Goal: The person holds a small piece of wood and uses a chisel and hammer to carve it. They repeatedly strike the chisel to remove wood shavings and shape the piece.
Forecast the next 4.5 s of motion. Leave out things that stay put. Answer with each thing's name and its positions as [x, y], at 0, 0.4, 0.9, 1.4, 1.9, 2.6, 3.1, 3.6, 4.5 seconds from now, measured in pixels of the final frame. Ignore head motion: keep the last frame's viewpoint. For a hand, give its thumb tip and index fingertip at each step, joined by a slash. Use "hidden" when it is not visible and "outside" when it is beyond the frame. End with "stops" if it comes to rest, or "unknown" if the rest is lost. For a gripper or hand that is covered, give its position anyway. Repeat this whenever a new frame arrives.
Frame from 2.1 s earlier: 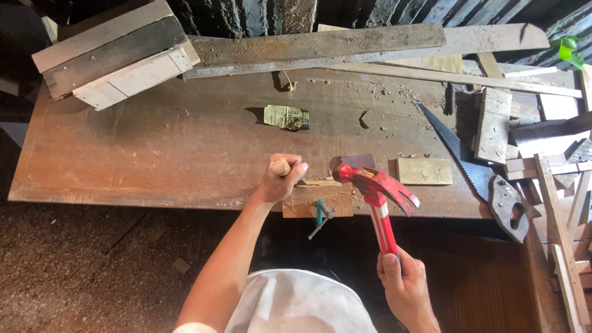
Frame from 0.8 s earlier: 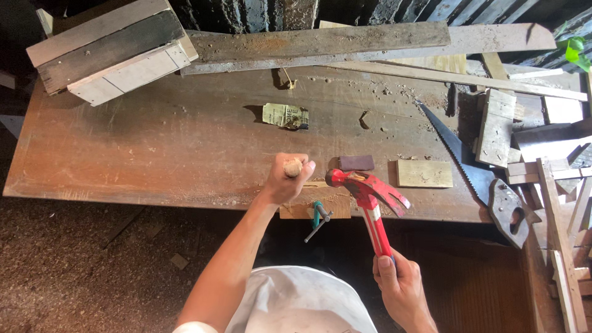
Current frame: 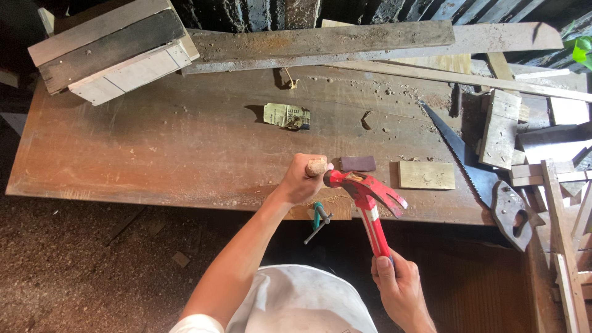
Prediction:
red claw hammer: [368, 207] [368, 208] [370, 207] [406, 230] [359, 198] [364, 204] [385, 180] [396, 187] [388, 204]
left hand: [330, 167]/[318, 177] [325, 167]/[312, 179] [328, 166]/[313, 177] [328, 168]/[313, 181] [328, 177]/[327, 180] [324, 174]/[321, 179] [322, 170]/[306, 181] [329, 168]/[312, 181] [330, 166]/[318, 178]
right hand: [381, 254]/[377, 274] [381, 254]/[379, 274] [385, 254]/[383, 272] [411, 273]/[398, 278] [386, 249]/[392, 249] [384, 250]/[386, 255] [398, 233]/[392, 250] [405, 242]/[397, 258] [408, 256]/[406, 263]

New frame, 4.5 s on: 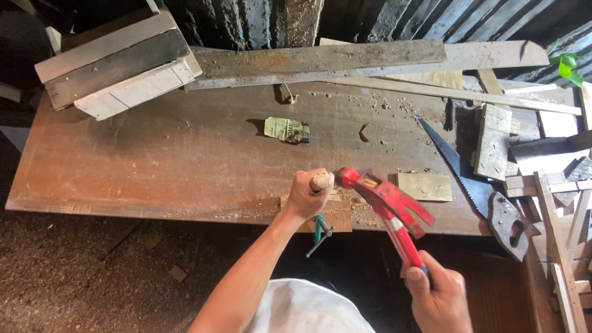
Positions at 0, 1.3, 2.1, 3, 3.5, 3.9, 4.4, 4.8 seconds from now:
red claw hammer: [389, 216] [371, 206] [419, 239] [390, 206] [388, 192] [387, 203] [376, 239] [385, 270]
wooden-handled chisel: [317, 184] [317, 192] [325, 196] [323, 192] [319, 195] [315, 196] [312, 202] [313, 206]
left hand: [332, 179]/[320, 191] [333, 192]/[326, 196] [338, 194]/[329, 199] [338, 193]/[330, 196] [343, 200]/[326, 203] [335, 204]/[313, 208] [331, 212]/[312, 213] [333, 214]/[316, 217]
right hand: [411, 268]/[409, 275] [397, 262]/[402, 263] [404, 271]/[402, 261] [399, 257]/[397, 266] [394, 243]/[378, 256] [386, 256]/[372, 264] [364, 290]/[356, 298] [369, 326]/[359, 332]

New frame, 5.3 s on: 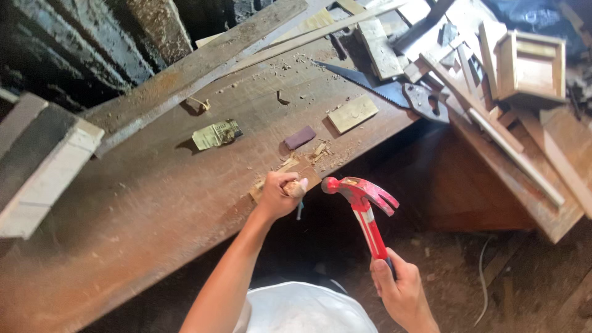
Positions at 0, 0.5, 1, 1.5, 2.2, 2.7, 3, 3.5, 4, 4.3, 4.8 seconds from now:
red claw hammer: [364, 212] [326, 248] [351, 277] [348, 283] [336, 276] [336, 258] [356, 253] [395, 260] [401, 287] [450, 328] [353, 259]
wooden-handled chisel: [291, 189] [278, 194] [273, 203] [272, 204] [272, 204] [272, 201] stops
left hand: [308, 182]/[292, 192] [296, 193]/[281, 199] [297, 206]/[283, 211] [299, 202]/[283, 207] [299, 202]/[282, 208] [298, 201]/[282, 208] [300, 199]/[285, 207] [305, 195]/[288, 204] [303, 191]/[286, 202] [299, 192]/[283, 201] [299, 196]/[285, 202]
right hand: [377, 260]/[372, 271] [319, 299]/[332, 294] [322, 311]/[316, 316] [320, 312]/[318, 312] [316, 304]/[317, 307] [316, 294]/[311, 302] [331, 292]/[322, 298] [372, 290]/[358, 286] [338, 291]/[343, 289] [342, 296]/[353, 290] [344, 297]/[352, 297]

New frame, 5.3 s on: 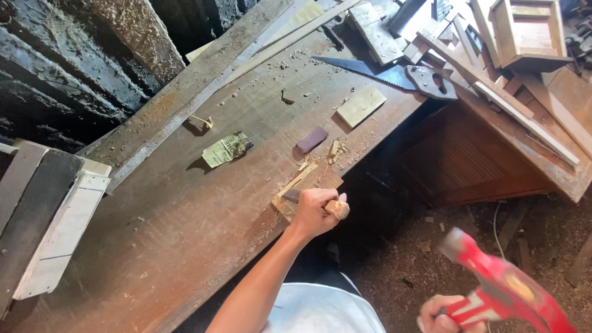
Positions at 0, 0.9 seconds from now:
red claw hammer: [490, 298] [391, 242]

